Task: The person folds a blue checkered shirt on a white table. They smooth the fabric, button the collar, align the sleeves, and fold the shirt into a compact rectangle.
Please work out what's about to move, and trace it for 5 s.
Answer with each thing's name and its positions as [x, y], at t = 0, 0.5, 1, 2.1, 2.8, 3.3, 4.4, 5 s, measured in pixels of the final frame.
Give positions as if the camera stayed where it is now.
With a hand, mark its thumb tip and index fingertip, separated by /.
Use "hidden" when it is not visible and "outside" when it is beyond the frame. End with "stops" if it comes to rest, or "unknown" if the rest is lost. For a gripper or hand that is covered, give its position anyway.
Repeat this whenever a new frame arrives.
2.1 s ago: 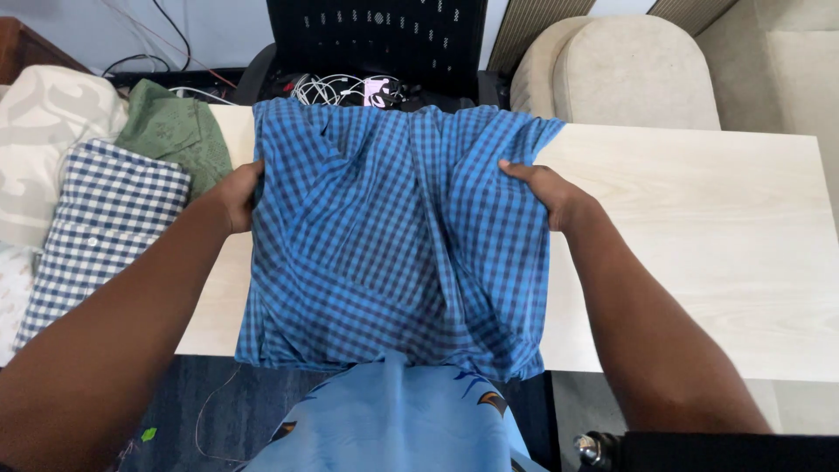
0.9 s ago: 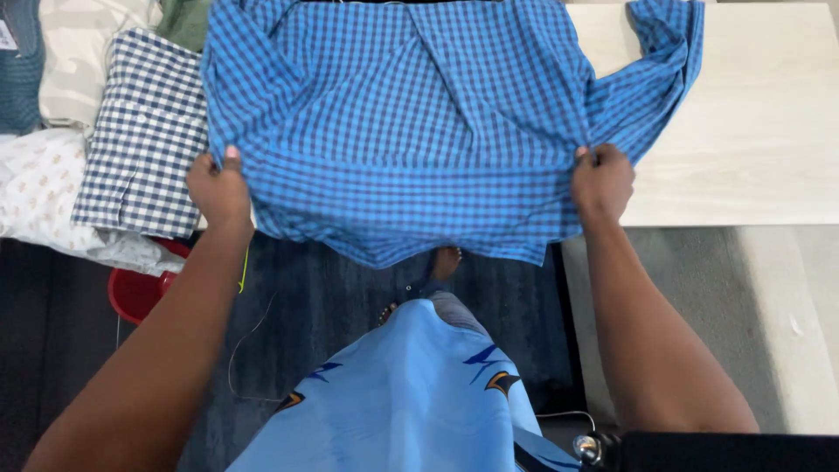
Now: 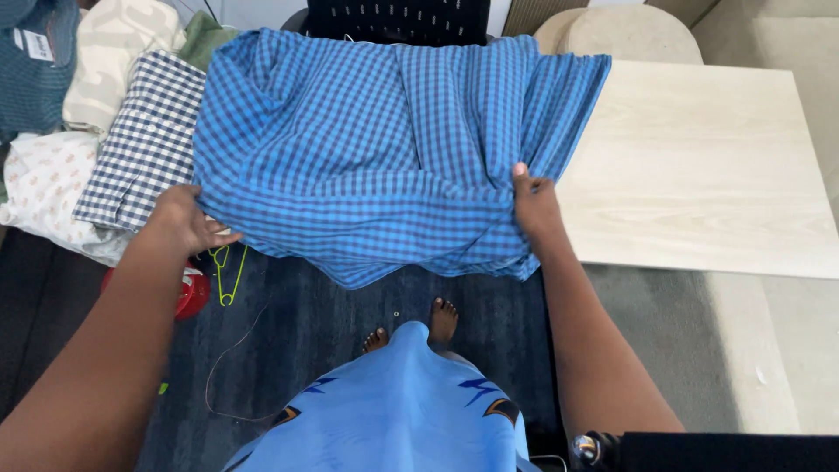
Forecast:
blue checkered shirt: [380, 151] [280, 159] [418, 109] [452, 120] [440, 122] [464, 136] [448, 133] [443, 152]
right hand: [517, 165]/[529, 182] [325, 247]/[315, 257] [553, 145]/[497, 136] [601, 125]/[592, 128] [645, 89]/[604, 115] [639, 199]/[663, 192] [703, 208]/[721, 197] [627, 227]/[614, 226]

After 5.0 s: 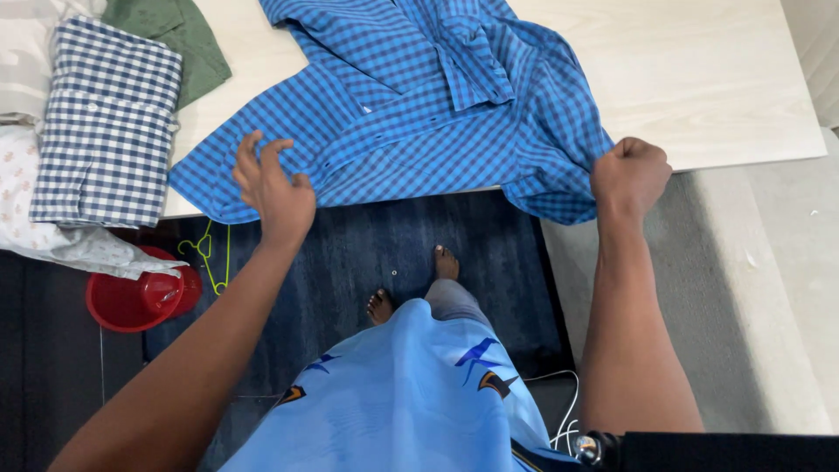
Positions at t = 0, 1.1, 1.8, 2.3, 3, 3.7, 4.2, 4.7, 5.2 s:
blue checkered shirt: [419, 111] [443, 98] [471, 44] [507, 63] [452, 68] [429, 108] [418, 101] [441, 89] [425, 84]
left hand: [298, 183]/[289, 146] [412, 64]/[404, 72] outside outside [440, 163]/[409, 113] [327, 171]/[331, 157] [302, 92]/[280, 64] [338, 85]/[341, 116] [306, 84]/[320, 93]
right hand: [620, 167]/[607, 168] outside outside [652, 45]/[660, 56] [554, 121]/[563, 118] [586, 197]/[611, 181] [411, 119]/[409, 98] [351, 108]/[351, 97] [470, 100]/[494, 85]

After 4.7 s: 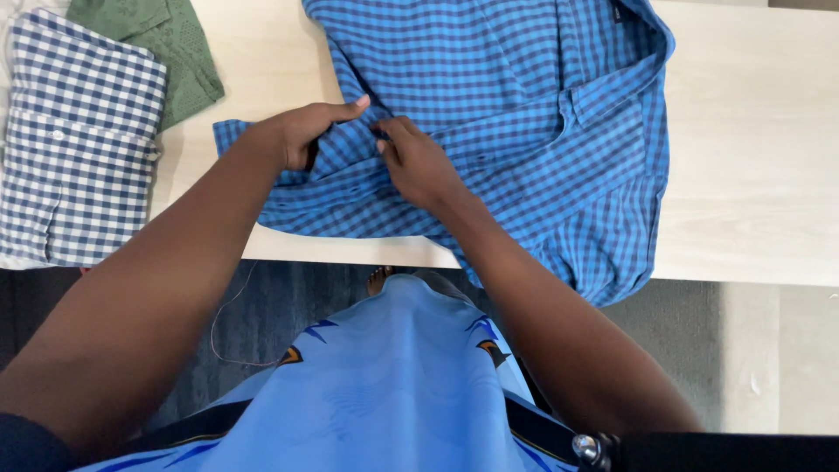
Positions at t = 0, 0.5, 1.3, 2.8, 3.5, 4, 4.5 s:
blue checkered shirt: [485, 125] [467, 118] [426, 151] [435, 201] [409, 230] [407, 243] [383, 199]
left hand: [362, 99]/[362, 126] [323, 103]/[340, 104] [215, 236]/[191, 208] [264, 300]/[299, 289] [210, 313]/[189, 301] [244, 313]/[251, 301] [189, 276]/[197, 274]
right hand: [374, 141]/[376, 122] [518, 146]/[551, 129] [488, 235]/[508, 192] [360, 299]/[356, 305] [378, 402]/[396, 368] [278, 284]/[282, 234] [446, 265]/[444, 256]

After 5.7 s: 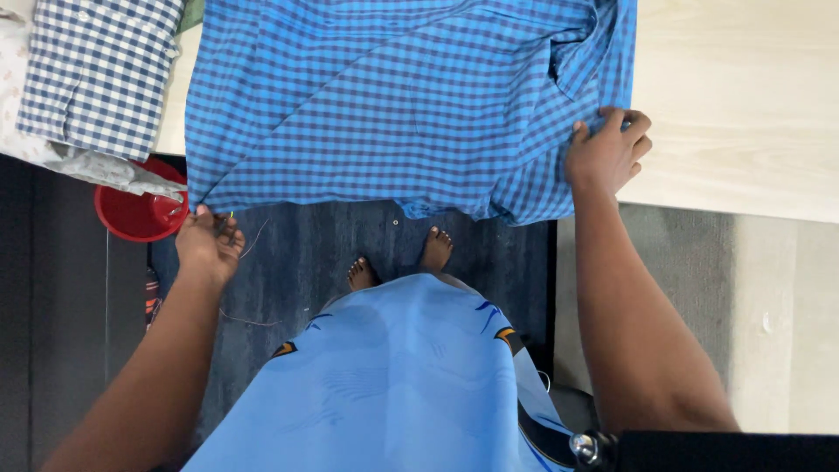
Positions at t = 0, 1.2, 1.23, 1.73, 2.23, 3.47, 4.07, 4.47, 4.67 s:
blue checkered shirt: [406, 98] [414, 87] [416, 88] [416, 75] [418, 48] [458, 68] [446, 78] [464, 72] [464, 66]
left hand: [201, 206]/[210, 209] [214, 194]/[208, 199] [214, 195]/[204, 197] [421, 124]/[419, 107] [577, 70]/[586, 31] outside [240, 132]/[194, 123] [271, 129]/[262, 126] [228, 113]/[211, 108]
right hand: [582, 132]/[605, 116] [640, 183]/[628, 194] [639, 183]/[628, 194] [614, 128]/[616, 124] [617, 111]/[613, 102] [685, 119]/[683, 132] [664, 143]/[664, 150] [659, 161]/[644, 168] [696, 156]/[679, 156]

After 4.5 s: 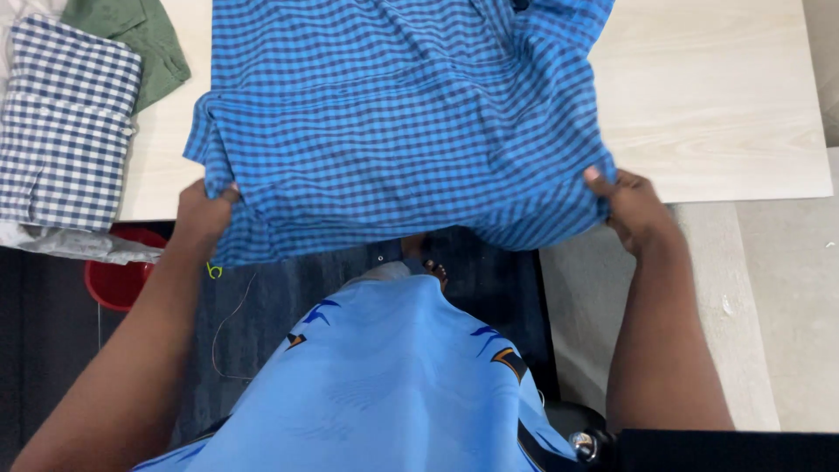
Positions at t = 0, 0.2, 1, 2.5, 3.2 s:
left hand: [232, 185]/[224, 183] [187, 177]/[173, 174] [246, 118]/[227, 103] [231, 3]/[243, 23] [155, 31]/[145, 16]
right hand: [590, 169]/[582, 176] [622, 160]/[611, 162] [527, 87]/[528, 86] [481, 17]/[488, 2] [519, 37]/[542, 18]

